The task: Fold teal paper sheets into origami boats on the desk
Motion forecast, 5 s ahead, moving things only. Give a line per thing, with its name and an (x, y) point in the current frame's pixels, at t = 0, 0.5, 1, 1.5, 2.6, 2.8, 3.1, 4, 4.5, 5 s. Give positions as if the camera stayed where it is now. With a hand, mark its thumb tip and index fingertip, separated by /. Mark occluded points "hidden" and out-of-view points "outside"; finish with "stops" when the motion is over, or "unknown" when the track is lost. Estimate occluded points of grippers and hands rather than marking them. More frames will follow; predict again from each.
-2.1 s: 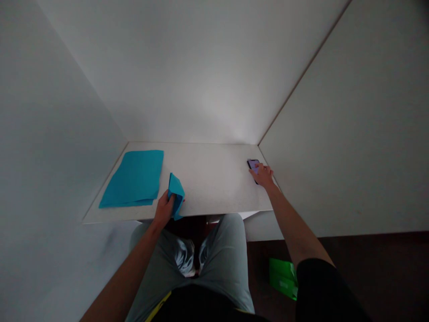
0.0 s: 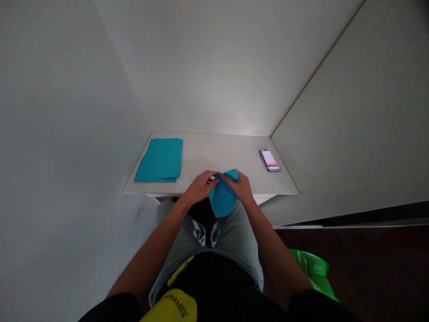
teal paper sheet: (223, 194) (222, 192) (225, 185) (219, 187) (210, 172) (211, 178) (211, 173) (211, 167) (211, 168) (212, 170)
left hand: (219, 180)/(221, 175) (217, 177)/(220, 174) (216, 169)/(216, 171) (191, 161)/(193, 164) (183, 163)/(179, 161) (204, 173)/(203, 163) (215, 178)/(210, 167) (211, 158)/(205, 149) (208, 158)/(199, 149) (214, 177)/(210, 165)
right hand: (222, 176)/(226, 179) (225, 175)/(225, 178) (228, 173)/(227, 174) (233, 172)/(231, 173) (230, 164)/(230, 156) (227, 163)/(224, 155) (215, 166)/(213, 161) (213, 172)/(215, 163) (222, 191)/(224, 177) (210, 168)/(210, 162)

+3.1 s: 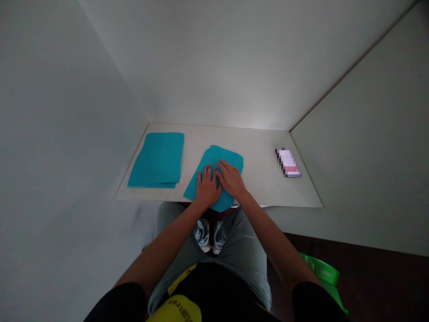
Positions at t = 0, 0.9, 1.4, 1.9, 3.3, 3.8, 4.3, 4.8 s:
teal paper sheet: (216, 177) (216, 169) (216, 171) (218, 174) (217, 188) (221, 178) (222, 176) (228, 179)
left hand: (221, 183)/(215, 170) (216, 158)/(210, 146) (213, 158)/(203, 147) (220, 182)/(215, 166) (194, 203)/(202, 184) (200, 188)/(197, 189) (206, 187)/(200, 176) (204, 168)/(198, 169)
right hand: (221, 170)/(219, 162) (219, 177)/(221, 164) (228, 200)/(231, 183) (216, 172)/(216, 163) (238, 206)/(231, 190) (237, 190)/(238, 194) (236, 184)/(243, 173) (248, 176)/(246, 167)

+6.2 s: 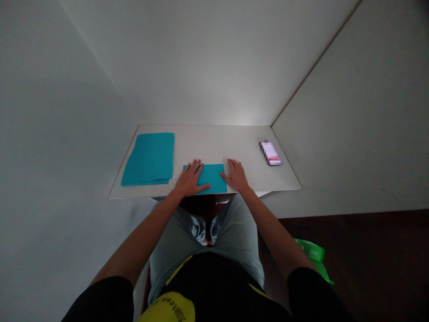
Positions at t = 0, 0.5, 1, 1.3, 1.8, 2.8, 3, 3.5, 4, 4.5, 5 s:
teal paper sheet: (207, 178) (208, 178) (205, 180) (204, 180) (206, 182) (206, 188) (205, 188) (207, 176) (209, 185) (209, 190) (210, 186)
left hand: (209, 185)/(204, 165) (210, 188)/(206, 166) (209, 187)/(206, 166) (201, 174)/(193, 164) (206, 193)/(203, 175) (194, 202)/(199, 187) (189, 197)/(196, 192) (190, 173)/(187, 165) (192, 195)/(196, 185) (192, 191)/(193, 191) (195, 187)/(193, 177)
right hand: (220, 173)/(226, 159) (213, 177)/(220, 166) (213, 191)/(210, 179) (214, 198)/(213, 179) (214, 197)/(212, 180) (218, 199)/(214, 186) (222, 197)/(216, 190) (223, 173)/(223, 169) (227, 189)/(221, 184) (225, 189)/(222, 189) (223, 184)/(222, 175)

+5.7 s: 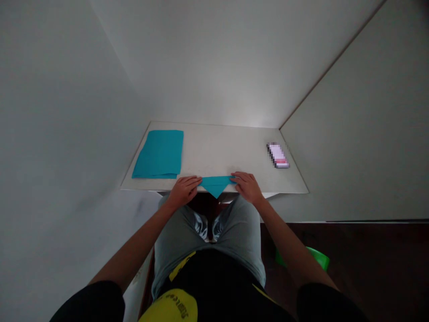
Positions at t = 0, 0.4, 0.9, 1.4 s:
teal paper sheet: (216, 185) (214, 185) (213, 186) (214, 172)
left hand: (196, 188)/(204, 181) (201, 191)/(204, 183) (198, 184)/(198, 183) (201, 178)/(200, 178)
right hand: (234, 184)/(227, 179) (215, 193)/(214, 177) (231, 190)/(230, 186) (231, 176)/(229, 174)

